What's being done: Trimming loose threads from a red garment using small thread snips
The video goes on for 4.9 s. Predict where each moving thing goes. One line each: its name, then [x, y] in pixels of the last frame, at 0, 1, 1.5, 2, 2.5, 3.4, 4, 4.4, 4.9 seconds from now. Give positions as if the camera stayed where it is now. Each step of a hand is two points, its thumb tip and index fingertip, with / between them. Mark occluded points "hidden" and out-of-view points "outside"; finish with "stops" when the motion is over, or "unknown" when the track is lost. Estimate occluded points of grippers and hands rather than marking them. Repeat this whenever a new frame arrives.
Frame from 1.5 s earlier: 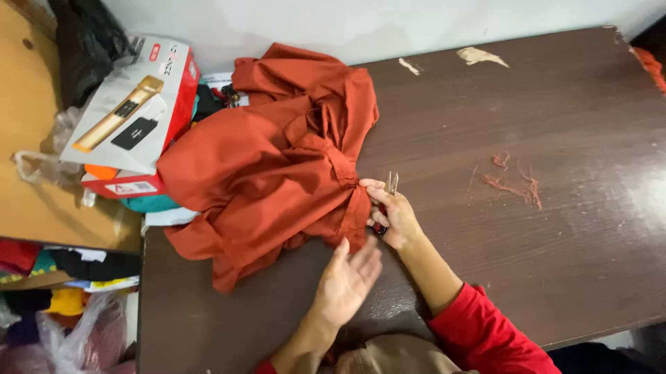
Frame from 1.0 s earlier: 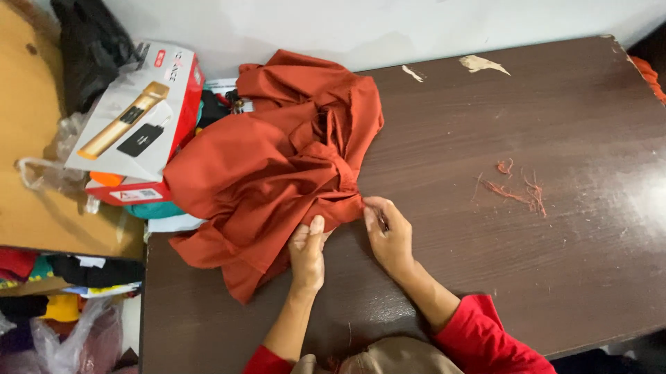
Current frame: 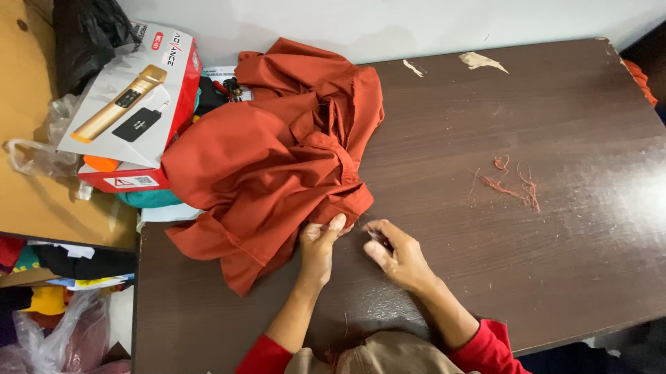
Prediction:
small metal thread snips: [379, 239] [375, 231] [373, 230] [372, 233] [382, 231] [393, 225] [396, 222] [377, 239] [383, 234]
left hand: [343, 219]/[342, 210] [350, 218]/[348, 210] [351, 221]/[349, 212] [351, 219]/[349, 211] [357, 217]/[355, 217] [371, 229]/[363, 238] [361, 224]/[364, 237] stops
right hand: [366, 245]/[364, 229] [369, 234]/[372, 225] [369, 235]/[371, 226] [365, 238]/[370, 226] [368, 229]/[368, 236] [373, 228]/[374, 232] [376, 227]/[375, 222] [365, 240]/[368, 227] [372, 234]/[376, 227]

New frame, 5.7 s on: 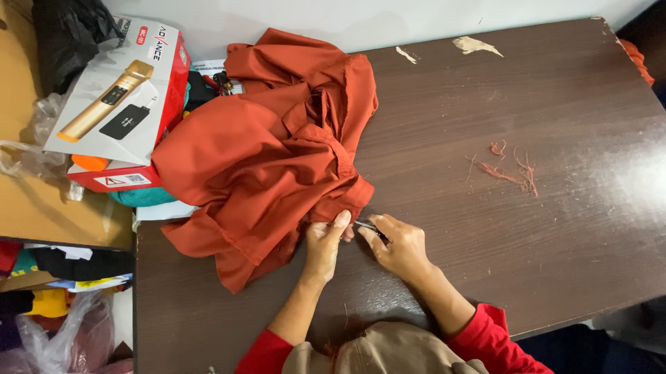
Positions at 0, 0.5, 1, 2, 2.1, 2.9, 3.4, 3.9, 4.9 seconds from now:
small metal thread snips: [370, 229] [376, 226] [377, 225] [387, 223] [386, 223] [373, 230] [375, 227] [376, 228] [401, 212]
left hand: [348, 213]/[352, 225] [350, 213]/[354, 226] [356, 216]/[357, 226] [359, 222]/[360, 227] [356, 222]/[356, 227] [350, 214]/[354, 225] [353, 215]/[355, 224] [352, 218]/[353, 227] [355, 223]/[352, 230]
right hand: [363, 232]/[367, 220] [367, 228]/[371, 220] [369, 226]/[372, 220] [373, 220]/[370, 221] [372, 223]/[368, 224] [361, 233]/[365, 221] [363, 230]/[369, 217] [364, 229]/[367, 220] [380, 209]/[376, 215]

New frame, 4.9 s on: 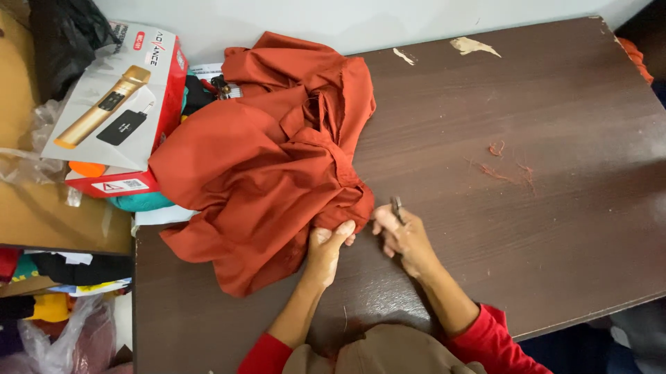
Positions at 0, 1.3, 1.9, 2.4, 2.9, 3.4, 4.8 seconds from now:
small metal thread snips: [399, 212] [393, 220] [371, 231] [369, 232] [366, 231] [367, 230] [403, 209]
right hand: [378, 210]/[374, 216] [369, 225]/[369, 224] [365, 233]/[365, 223] [365, 237]/[365, 227] [359, 233]/[365, 221] [358, 233]/[365, 220] [381, 207]/[376, 208]

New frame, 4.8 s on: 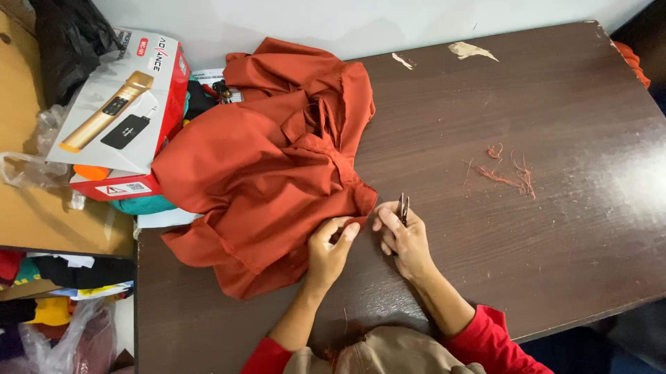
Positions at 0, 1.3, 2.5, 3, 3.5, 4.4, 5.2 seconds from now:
small metal thread snips: [403, 210] [377, 224] [397, 217] [387, 221] [382, 239] [390, 219] [371, 228]
left hand: [356, 225]/[354, 221] [356, 220]/[356, 212] [333, 215]/[339, 210] [339, 220]/[344, 216] [331, 215]/[336, 211] [345, 217]/[348, 216] [334, 214]/[339, 213]
right hand: [381, 208]/[376, 209] [368, 225]/[374, 216] [378, 214]/[377, 210] [364, 220]/[364, 212] [360, 238]/[361, 249] [371, 225]/[366, 228] [363, 232]/[366, 220]

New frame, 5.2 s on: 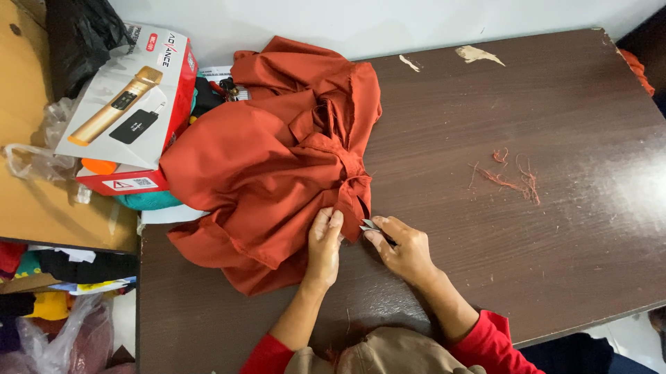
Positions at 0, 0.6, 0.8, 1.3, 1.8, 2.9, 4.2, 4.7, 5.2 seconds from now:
small metal thread snips: [376, 230] [377, 228] [378, 228] [377, 227] [388, 225] [401, 223] [399, 227] [392, 232] [379, 231]
left hand: [338, 215]/[344, 214] [341, 216]/[345, 214] [342, 216]/[345, 215] [349, 218]/[351, 218] [352, 219]/[353, 218] [359, 219]/[358, 215] [367, 225]/[363, 216] [359, 222]/[357, 215] [360, 223]/[360, 214]
right hand: [367, 233]/[371, 222] [372, 229]/[373, 220] [368, 231]/[373, 220] [370, 230]/[374, 220] [372, 230]/[378, 220] [381, 215]/[378, 213] [379, 219]/[374, 219] [377, 238]/[378, 217] [375, 232]/[369, 226]

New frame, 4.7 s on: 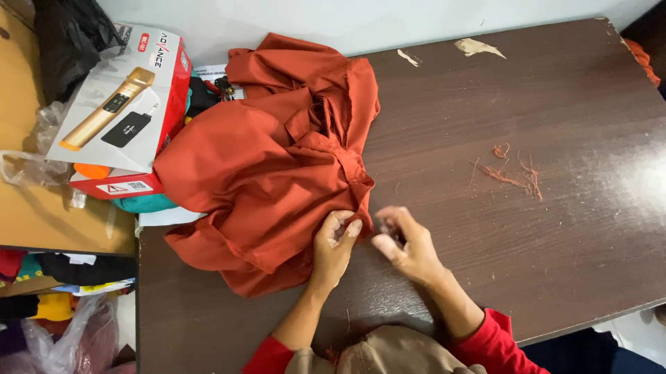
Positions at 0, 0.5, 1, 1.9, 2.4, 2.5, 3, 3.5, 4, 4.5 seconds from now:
small metal thread snips: [391, 231] [377, 230] [378, 227] [449, 195] [419, 166] [376, 190] [368, 191] [388, 190] [383, 216] [373, 218]
left hand: [358, 220]/[356, 214] [359, 222]/[359, 213] [363, 225]/[362, 215] [329, 221]/[324, 211] [303, 220]/[299, 205] [300, 221]/[294, 203] [347, 209]/[335, 184] [335, 213]/[334, 207] stops
right hand: [376, 237]/[377, 216] [373, 231]/[367, 225] [377, 228]/[370, 219] [436, 186]/[423, 204] [403, 170]/[398, 169] [361, 191]/[355, 168] [351, 186]/[351, 190] [376, 180]/[369, 181] [369, 205]/[366, 197] [351, 214]/[347, 212]

